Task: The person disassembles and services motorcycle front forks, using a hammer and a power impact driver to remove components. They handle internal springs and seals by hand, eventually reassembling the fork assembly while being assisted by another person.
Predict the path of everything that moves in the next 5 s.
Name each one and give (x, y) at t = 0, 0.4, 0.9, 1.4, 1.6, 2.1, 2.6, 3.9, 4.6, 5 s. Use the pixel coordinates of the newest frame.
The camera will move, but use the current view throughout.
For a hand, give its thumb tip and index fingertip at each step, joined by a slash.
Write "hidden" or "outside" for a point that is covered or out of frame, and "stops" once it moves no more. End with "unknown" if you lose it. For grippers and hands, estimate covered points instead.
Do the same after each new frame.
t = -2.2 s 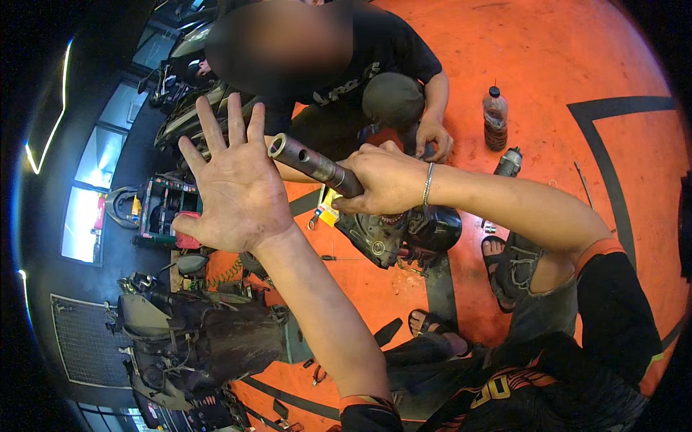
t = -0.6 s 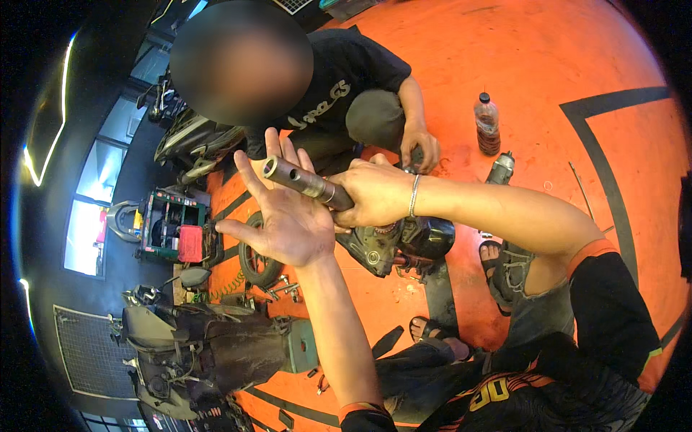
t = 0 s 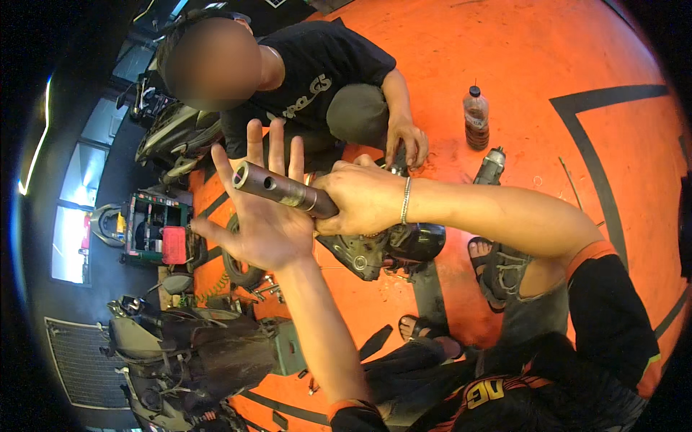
motorcycle front fork assembly with fender: (365, 227) (367, 227) (360, 227) (360, 239) (358, 239) (358, 241) (365, 235) (371, 226) (352, 243) (344, 240)
left hand: (191, 218)/(218, 138) (271, 114)/(239, 105) (297, 233)/(291, 223) (388, 329)/(379, 287) (394, 328)/(386, 295) (368, 316)/(361, 292) (340, 305)/(332, 290) (440, 339)/(438, 327) (431, 354)/(422, 329) (408, 338)/(397, 312)
right hand: (323, 232)/(326, 211) (324, 234)/(300, 201) (312, 230)/(311, 210) (312, 223)/(318, 205) (313, 221)/(322, 205) (313, 217)/(326, 199) (317, 206)/(328, 193) (327, 176)/(341, 179) (322, 200)/(339, 196) (323, 205)/(339, 198)

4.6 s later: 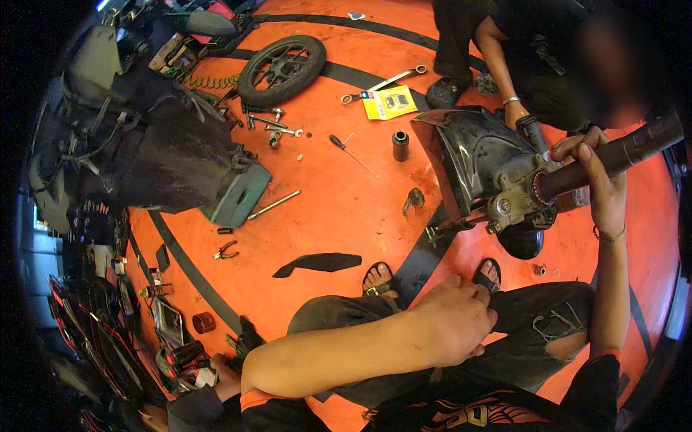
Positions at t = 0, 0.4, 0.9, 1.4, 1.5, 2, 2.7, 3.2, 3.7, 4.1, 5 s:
motorcycle front fork assembly with fender: (537, 189) (545, 182) (553, 177) (560, 192) (562, 190) (518, 152) (593, 217) (590, 216) (555, 200) (525, 181) (576, 213)
cordless impact driver: (531, 133) (531, 133) (531, 133) (531, 133) (531, 133) (531, 133) (540, 146) (551, 164) (537, 159) (539, 158) (547, 153)
left hand: (475, 346)/(480, 314) (470, 315)/(476, 279) (461, 312)/(466, 274) (587, 211)/(566, 114) (645, 139)/(601, 34) unknown
right hand: (583, 144)/(576, 153) (577, 146)/(579, 156) (568, 146)/(567, 154) (558, 153)/(555, 147) (561, 152)/(556, 145) (527, 125)/(513, 98) (555, 138)/(547, 134) (561, 160)/(560, 157) (532, 171)/(523, 176) (535, 181)/(531, 172) (527, 195)/(525, 186)

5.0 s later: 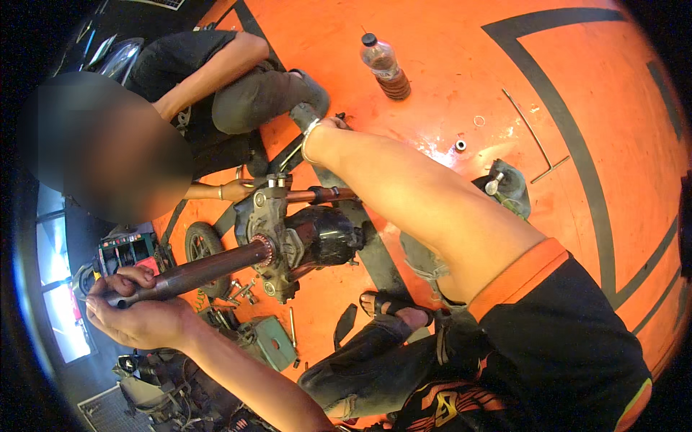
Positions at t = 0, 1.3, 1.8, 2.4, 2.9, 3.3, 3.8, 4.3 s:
motorcycle front fork assembly with fender: (266, 251) (247, 255) (246, 254) (248, 257) (254, 262) (260, 265) (262, 262) (256, 267)
cordless impact driver: (307, 117) (310, 116) (310, 119) (323, 131) stops
steel axle rod: (291, 156) (291, 156) (291, 156) (283, 155) (247, 154) (254, 130) (300, 98) (449, 206)
left hand: (87, 296)/(102, 273) (86, 298)/(104, 277) (85, 299)/(106, 279) (86, 294)/(103, 273) (92, 287)/(105, 265) (89, 286)/(102, 265) (85, 269)/(96, 247) (89, 278)/(85, 261)
right hand: (340, 162)/(337, 153) (345, 157)/(344, 148) (343, 157)/(343, 147) (295, 147)/(299, 142) (269, 162)/(286, 160) (236, 134)/(265, 145) (254, 107)/(263, 114) (415, 241)/(416, 238)

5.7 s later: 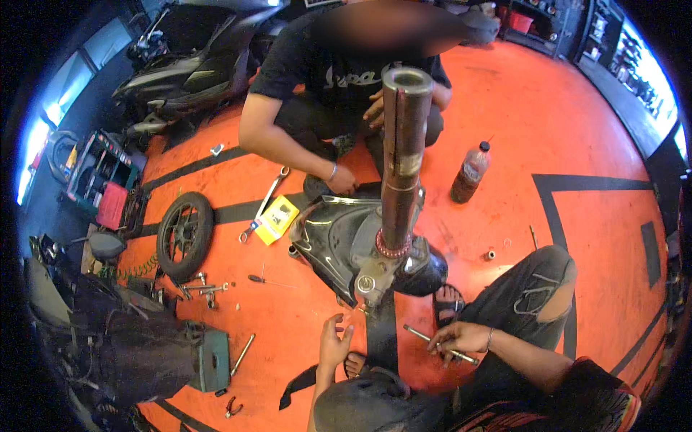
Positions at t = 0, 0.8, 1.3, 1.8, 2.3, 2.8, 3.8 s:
motorcycle front fork assembly with fender: (391, 246) (391, 246) (418, 234) (405, 231) (393, 229) (405, 239) (416, 242)
steel axle rod: (441, 345) (425, 346) (404, 348) (409, 341) (412, 342) (417, 340) (414, 335)
left hand: (352, 326)/(341, 314) (386, 312)/(369, 295) (387, 309)/(371, 297) (380, 310)/(365, 300) (368, 307)/(362, 295) (371, 311)/(367, 294) (383, 299)/(381, 284)
right hand: (440, 349)/(432, 349) (427, 354)/(421, 347) (405, 352)/(402, 348) (410, 347)/(408, 340) (414, 350)/(411, 344) (419, 350)/(415, 344) (415, 339)/(414, 333)

